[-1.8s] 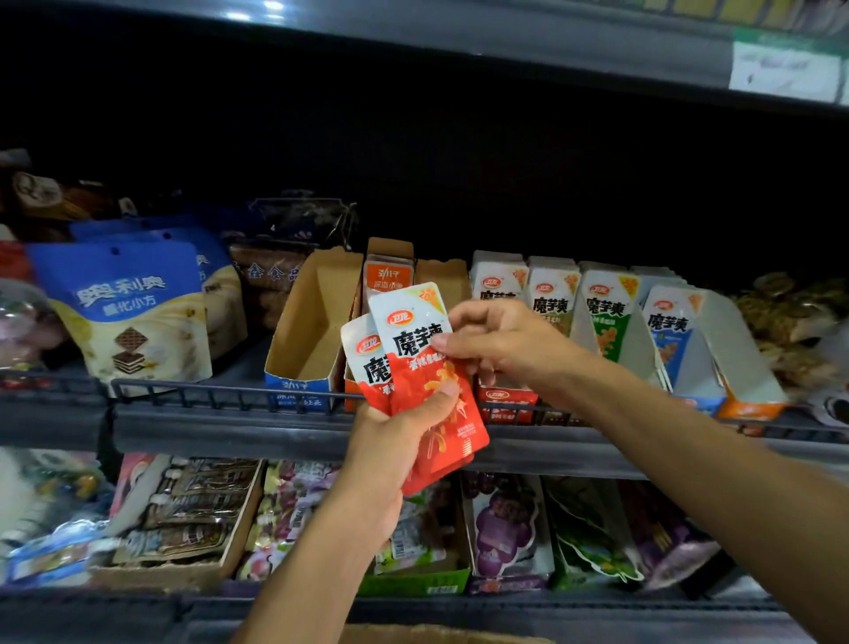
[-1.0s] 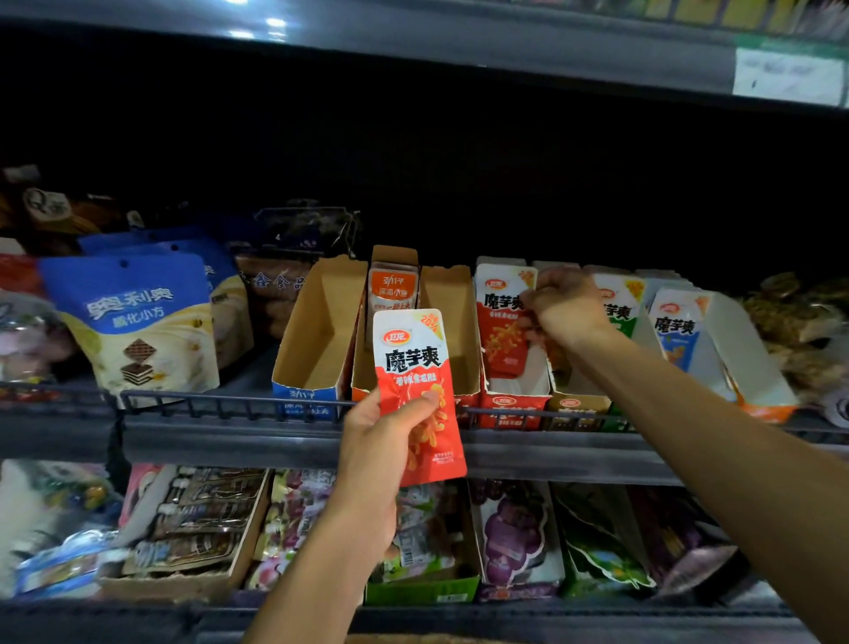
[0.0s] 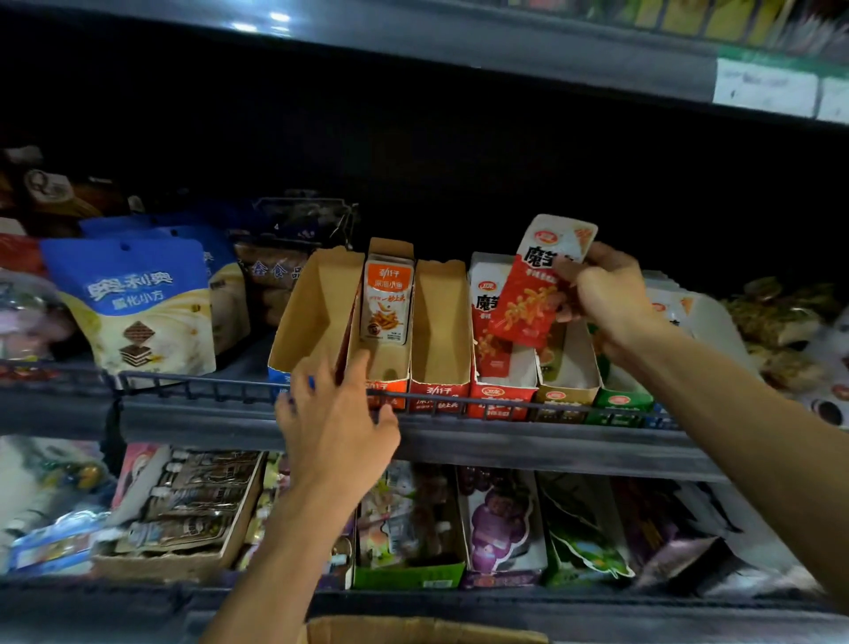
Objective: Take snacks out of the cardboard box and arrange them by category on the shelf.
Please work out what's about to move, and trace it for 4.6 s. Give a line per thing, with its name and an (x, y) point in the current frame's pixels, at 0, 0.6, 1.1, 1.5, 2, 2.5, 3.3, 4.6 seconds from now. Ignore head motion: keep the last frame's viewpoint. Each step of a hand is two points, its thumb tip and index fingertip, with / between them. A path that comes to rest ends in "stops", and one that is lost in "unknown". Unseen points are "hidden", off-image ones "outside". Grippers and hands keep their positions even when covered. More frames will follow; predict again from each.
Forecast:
red konjac snack packet: (541, 281) (495, 329) stops
orange konjac snack packet: hidden hidden hidden hidden hidden hidden outside (542, 449)
left hand: (391, 396)/(361, 336) (377, 405)/(374, 359) (392, 413)/(366, 342) (402, 604)/(360, 512) outside outside outside (517, 471)/(491, 425)
right hand: (557, 263)/(554, 253) (508, 289)/(518, 271) (503, 361)/(549, 306) outside/(531, 572) outside outside outside (536, 434)/(537, 422)

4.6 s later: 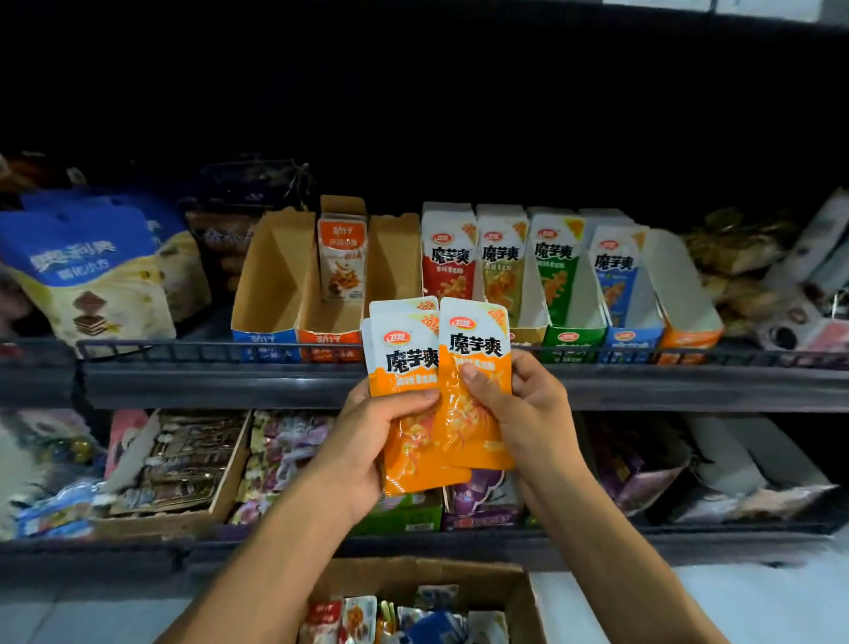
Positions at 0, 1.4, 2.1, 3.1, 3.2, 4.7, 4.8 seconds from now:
orange konjac snack packet: (475, 382) (675, 325) (653, 243) (658, 231) (659, 230) hidden hidden
orange konjac snack packet: (410, 396) (568, 352) (595, 307) (677, 243) (731, 202) hidden hidden
orange konjac snack packet: hidden hidden hidden (659, 282) (655, 281) (695, 238) (756, 194)
left hand: (443, 401)/(431, 365) (590, 360)/(559, 324) (611, 306)/(588, 283) (592, 291)/(593, 275) (588, 289)/(588, 273) (608, 287)/(604, 266) (600, 282)/(601, 260)
right hand: (467, 367)/(472, 358) (702, 292)/(694, 300) (673, 219)/(671, 209) (710, 219)/(711, 216) (762, 185)/(761, 178) (685, 226)/(688, 220) (753, 191)/(759, 183)

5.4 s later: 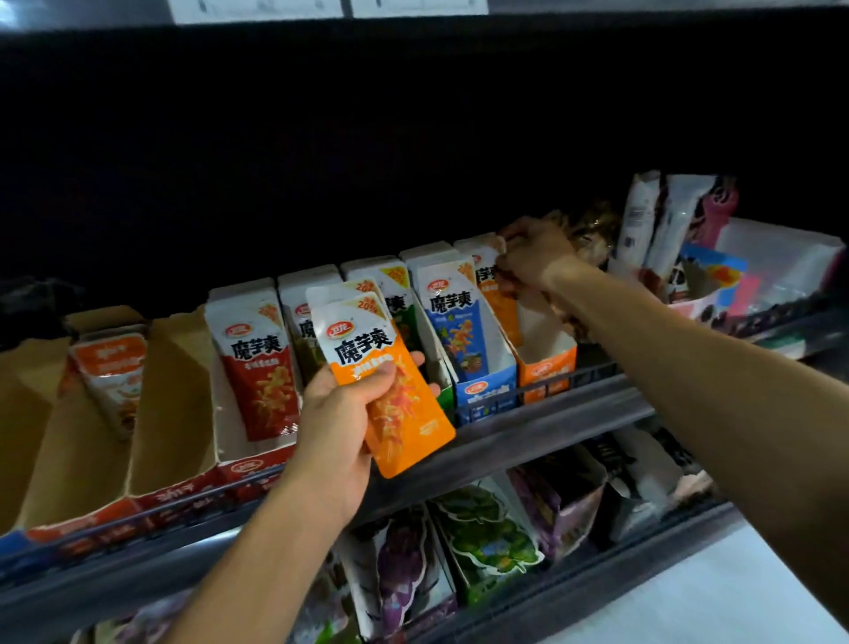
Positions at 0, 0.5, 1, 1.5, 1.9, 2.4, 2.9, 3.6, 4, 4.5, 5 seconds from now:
orange konjac snack packet: (494, 289) (485, 252) (485, 252) hidden hidden hidden hidden hidden hidden hidden hidden
orange konjac snack packet: (382, 385) (402, 369) (548, 222) (490, 284) (490, 281) (501, 264) (501, 264) hidden hidden hidden hidden
orange konjac snack packet: hidden (341, 332) (394, 354) (386, 353) (390, 357) (412, 346) (531, 247) (491, 288) stops
left hand: (395, 366)/(396, 335) (427, 357)/(410, 333) (402, 354)/(404, 324) (391, 363)/(396, 333) (394, 366)/(400, 333) (420, 358)/(417, 330) (474, 394)/(465, 339) (472, 411)/(470, 357) (462, 430)/(460, 354) (281, 602)/(164, 514) outside
right hand: (499, 253)/(497, 242) (447, 293)/(447, 290) (557, 213)/(557, 211) (494, 279)/(496, 260) (483, 289)/(493, 244) (502, 254)/(499, 227) (554, 223)/(558, 228) (511, 269)/(512, 238) (501, 303)/(508, 266) (446, 518)/(503, 397) outside

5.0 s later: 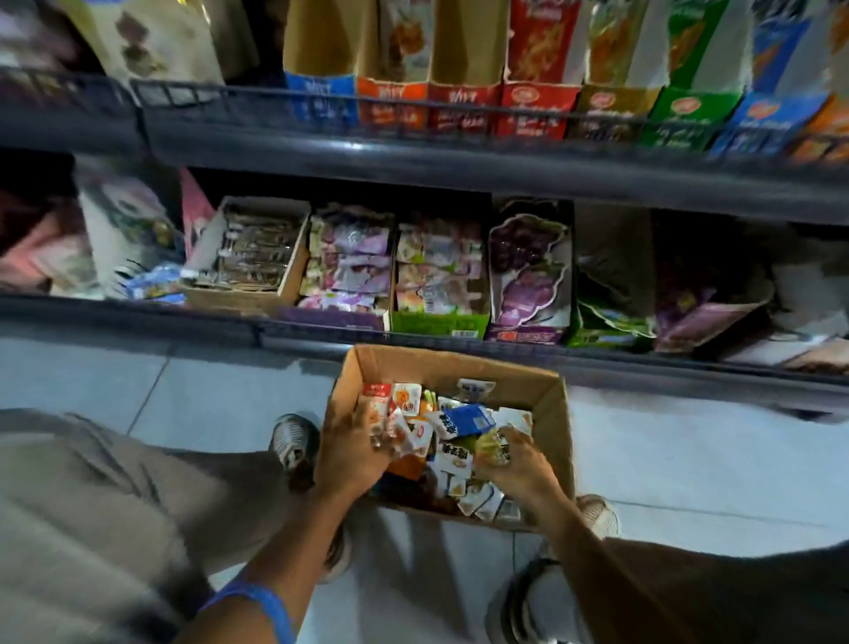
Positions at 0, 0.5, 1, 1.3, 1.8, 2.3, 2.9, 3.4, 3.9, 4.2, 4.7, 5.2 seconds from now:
yellow-green konjac snack packet: hidden hidden (497, 435) (499, 427) (524, 401) (508, 406) (494, 394) (509, 281) (532, 156) (529, 124) outside (610, 19)
yellow-green konjac snack packet: hidden hidden hidden hidden hidden hidden hidden hidden (494, 95) (484, 63) (473, 27) (486, 24)
bunch of orange-and-white fish snack packets: hidden hidden hidden hidden (493, 360) (473, 360) (448, 360) (452, 239) (431, 135) (423, 98) (393, 22) (407, 22)
red konjac snack packet: hidden hidden hidden hidden (463, 395) (439, 426) (398, 400) (398, 400) (398, 400) hidden hidden hidden
left hand: (405, 429)/(366, 388) (407, 465)/(402, 435) (409, 458)/(402, 434) (410, 451)/(404, 431) (457, 398)/(451, 379) (455, 399)/(461, 395) (455, 311)/(455, 315) (483, 272)/(475, 244) (484, 172)/(479, 166) (491, 159)/(494, 132) (477, 73)/(470, 49) (487, 78)/(478, 54)
right hand: (468, 461)/(494, 430) (476, 447)/(482, 458) (471, 433)/(487, 454) (480, 433)/(488, 445) (512, 402)/(521, 398) (497, 407)/(498, 393) (483, 394)/(484, 375) (502, 272)/(506, 249) (550, 119)/(537, 117) (549, 95)/(545, 86) outside outside

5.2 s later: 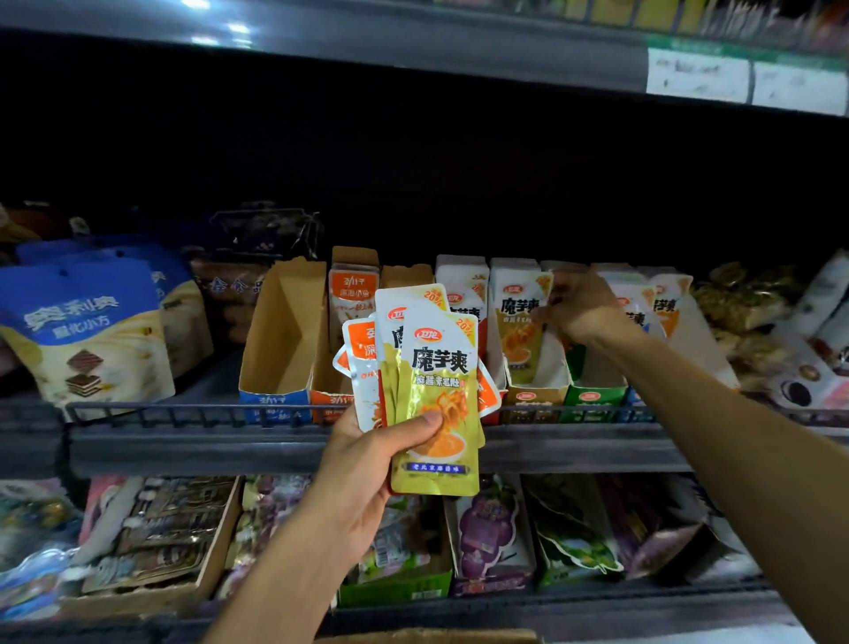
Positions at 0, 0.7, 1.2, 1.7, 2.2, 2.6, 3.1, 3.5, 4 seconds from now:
yellow-green konjac snack packet: (436, 400) (446, 398) (566, 280) (525, 331) (519, 314) (519, 314) hidden hidden hidden
yellow-green konjac snack packet: hidden hidden (414, 376) (431, 367) (458, 383) (584, 295) (532, 325) stops
yellow-green konjac snack packet: hidden hidden (426, 463) (435, 463) (444, 474) (435, 387) (437, 384) (434, 383) (463, 383)
red konjac snack packet: hidden (383, 406) (363, 387) (371, 381) (389, 382) (379, 380) (381, 375) (377, 378) (399, 393)
bunch of orange-and-white fish snack packets: (363, 373) (355, 376) (332, 369) (341, 365) (355, 368) (342, 366) stops
left hand: (440, 426)/(426, 385) (440, 419)/(423, 384) (414, 405)/(395, 374) (422, 408)/(404, 374) (442, 412)/(421, 380) (427, 406)/(407, 375) (425, 402)/(404, 372) (424, 401)/(405, 370) (419, 393)/(407, 369)
right hand: (531, 310)/(537, 293) (452, 376)/(474, 364) (583, 287)/(588, 281) (538, 329)/(556, 319) (443, 361)/(459, 344) (582, 285)/(589, 280) (542, 319)/(552, 323) (541, 320)/(559, 311) (450, 370)/(460, 344)

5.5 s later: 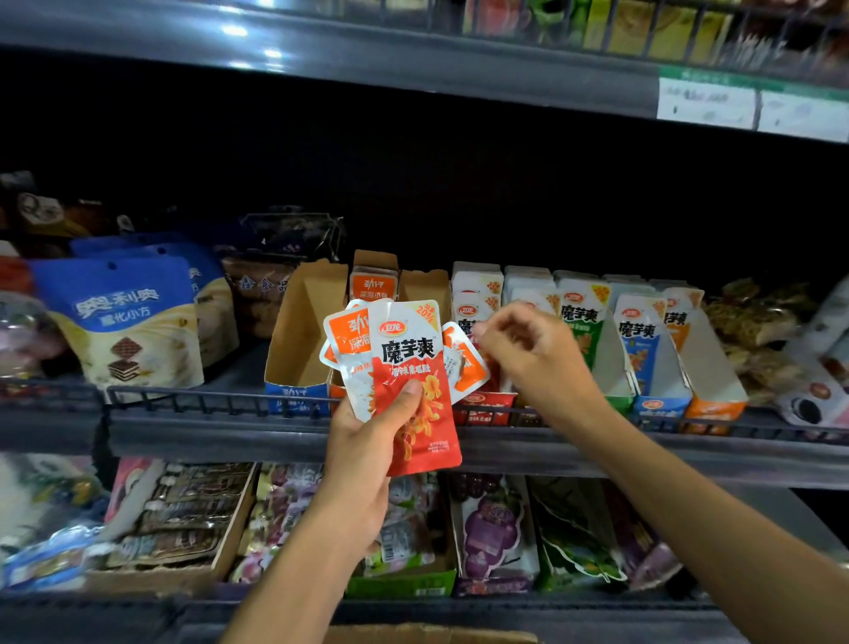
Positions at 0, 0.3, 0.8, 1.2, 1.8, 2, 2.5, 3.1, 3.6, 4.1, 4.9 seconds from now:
red konjac snack packet: (413, 386) (398, 391) (433, 376) (579, 334) (569, 330) (566, 302) (478, 334) (454, 315) stops
bunch of orange-and-white fish snack packets: (352, 359) (336, 357) (360, 363) (320, 377) (328, 371) (330, 370) (359, 371) (391, 380) (347, 372) (344, 363) (265, 381)
orange-and-white fish snack packet: hidden hidden hidden hidden hidden hidden hidden (402, 381) (469, 361) (395, 402) (366, 313)
left hand: (420, 385)/(405, 362) (409, 390)/(399, 363) (377, 382)/(384, 379) (333, 379)/(345, 374) (344, 372)/(351, 364) (344, 372)/(353, 366) (371, 376)/(381, 371) (403, 402)/(395, 389) (349, 392)/(322, 358) (360, 377)/(394, 371) (268, 352)/(281, 347)
right hand: (474, 333)/(482, 339) (439, 356)/(454, 317) (451, 328)/(462, 320) (607, 309)/(612, 313) (599, 309)/(602, 308) (598, 284)/(603, 276) (491, 308)/(495, 298) (390, 357)/(412, 335) (465, 338)/(461, 327) (393, 369)/(411, 355) (373, 290)/(365, 286)

